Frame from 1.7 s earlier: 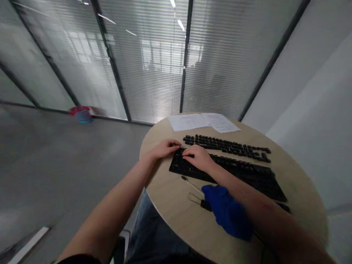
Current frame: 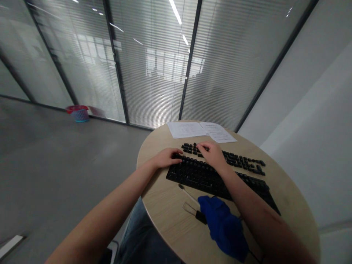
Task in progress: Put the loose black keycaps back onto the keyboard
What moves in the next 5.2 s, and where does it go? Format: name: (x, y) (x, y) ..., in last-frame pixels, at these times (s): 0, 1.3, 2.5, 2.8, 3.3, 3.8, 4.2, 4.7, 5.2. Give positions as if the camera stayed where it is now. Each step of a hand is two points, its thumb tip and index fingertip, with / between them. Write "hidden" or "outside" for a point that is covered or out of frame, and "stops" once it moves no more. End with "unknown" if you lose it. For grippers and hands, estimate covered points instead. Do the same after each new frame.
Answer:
black keycap: hidden (194, 140) (245, 121) (278, 110) (308, 107) (272, 144) (291, 164) (297, 169) (272, 140)
black keyboard cable: (254, 255) (254, 255) (254, 255) (254, 255) (271, 257) (263, 244) (263, 244) (272, 242) (274, 222)
left hand: (181, 162)/(183, 155) (181, 152)/(182, 156) (180, 146)/(180, 148) (217, 180)/(220, 174) outside (244, 235)/(238, 236) (250, 254)/(247, 250) (263, 242)/(265, 245) (271, 220)/(270, 215)
right hand: (198, 146)/(196, 148) (194, 141)/(193, 140) (247, 121)/(244, 117) (275, 114)/(278, 107) (305, 110)/(309, 104) (275, 149)/(270, 143) (291, 171)/(292, 165) (297, 174)/(300, 168) (273, 143)/(270, 137)

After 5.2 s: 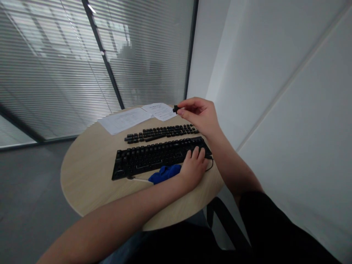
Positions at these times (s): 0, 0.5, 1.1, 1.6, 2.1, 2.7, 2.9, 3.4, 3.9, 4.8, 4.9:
black keycap: (176, 109) (185, 104) (193, 108) (183, 110) (133, 142) (127, 162) stops
black keyboard cable: (208, 164) (202, 163) (205, 169) (198, 180) stops
left hand: (204, 165)/(205, 161) (209, 175)/(213, 172) (212, 187)/(214, 171) (197, 181)/(199, 169) (114, 140)/(118, 142) (126, 154)/(129, 151) stops
right hand: (175, 112)/(176, 107) (181, 109)/(183, 102) (193, 110)/(193, 106) (183, 113)/(183, 109) (135, 144)/(132, 142) (131, 163)/(128, 164) stops

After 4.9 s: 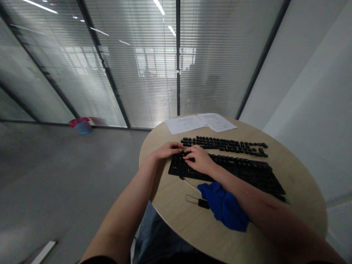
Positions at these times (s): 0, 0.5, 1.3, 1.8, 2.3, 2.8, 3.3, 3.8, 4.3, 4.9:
black keycap: hidden hidden hidden (197, 136) (194, 139) (188, 157) (188, 158) hidden hidden hidden
left hand: (183, 151)/(185, 149) (183, 153)/(185, 150) (186, 156)/(188, 152) (187, 154)/(188, 152) (185, 153)/(187, 152) (185, 152)/(186, 151) (185, 153)/(187, 151) (186, 154)/(188, 152) (191, 157)/(190, 153) (191, 158)/(189, 152)
right hand: (186, 160)/(183, 160) (191, 160)/(183, 161) (205, 132)/(203, 132) (198, 137)/(197, 136) (195, 138)/(194, 137) (190, 160)/(188, 160) (189, 161)/(187, 161) (194, 154)/(192, 156) (199, 147)/(197, 150) (205, 133)/(203, 134)

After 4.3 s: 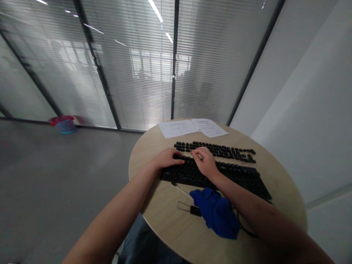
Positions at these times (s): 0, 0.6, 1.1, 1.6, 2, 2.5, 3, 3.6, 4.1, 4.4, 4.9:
black keycap: hidden hidden (195, 141) (193, 138) (189, 159) (185, 163) (185, 165) (185, 164) hidden hidden hidden
left hand: (185, 162)/(183, 157) (184, 163)/(183, 157) (184, 162)/(183, 158) (182, 158)/(183, 158) (180, 149)/(180, 155) (179, 148)/(179, 154) (179, 148)/(179, 153) (179, 149)/(179, 153) (182, 155)/(181, 156) (188, 162)/(186, 158) (187, 157)/(186, 157)
right hand: (193, 152)/(191, 155) (198, 139)/(197, 139) (195, 142)/(194, 141) (193, 139)/(192, 137) (192, 161)/(188, 160) (186, 166)/(185, 163) (186, 167)/(185, 167) (187, 166)/(186, 167) (190, 161)/(188, 162) (205, 144)/(203, 145) (202, 140)/(200, 140)

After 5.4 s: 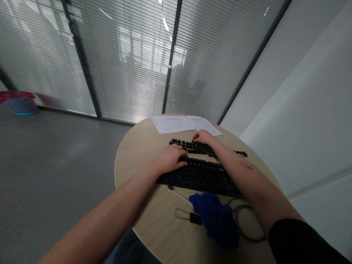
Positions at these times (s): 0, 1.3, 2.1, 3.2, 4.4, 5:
black keycap: (194, 141) (188, 165) (188, 166) (189, 165) hidden hidden
left hand: (186, 163)/(187, 158) (178, 151)/(179, 152) stops
right hand: (195, 141)/(193, 140) (190, 168)/(187, 168) (189, 168)/(187, 169) (190, 168)/(188, 169) (196, 168)/(192, 168) (209, 181)/(206, 186)

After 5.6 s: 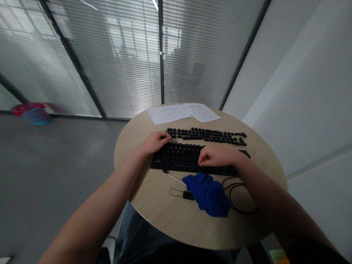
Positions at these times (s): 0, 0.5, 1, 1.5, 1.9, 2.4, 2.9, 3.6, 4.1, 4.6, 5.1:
black keycap: hidden hidden hidden hidden hidden hidden hidden (192, 129) (190, 134) (186, 152) (186, 152)
left hand: (171, 137)/(171, 141) (171, 138)/(172, 141) (171, 139)/(172, 140) (168, 141)/(170, 140) (164, 136)/(166, 137) (159, 131)/(161, 132) (160, 131)/(161, 134) (164, 134)/(166, 136) (165, 135)/(166, 137) (166, 137)/(168, 138) (168, 138)/(168, 139)
right hand: (201, 165)/(199, 168) (201, 166)/(197, 167) (199, 169)/(196, 169) (199, 139)/(196, 139) (181, 142)/(180, 143) (160, 163)/(162, 164) (178, 135)/(177, 135) (194, 128)/(192, 128) (191, 135)/(189, 135) (188, 154)/(186, 154) (186, 154)/(185, 154)

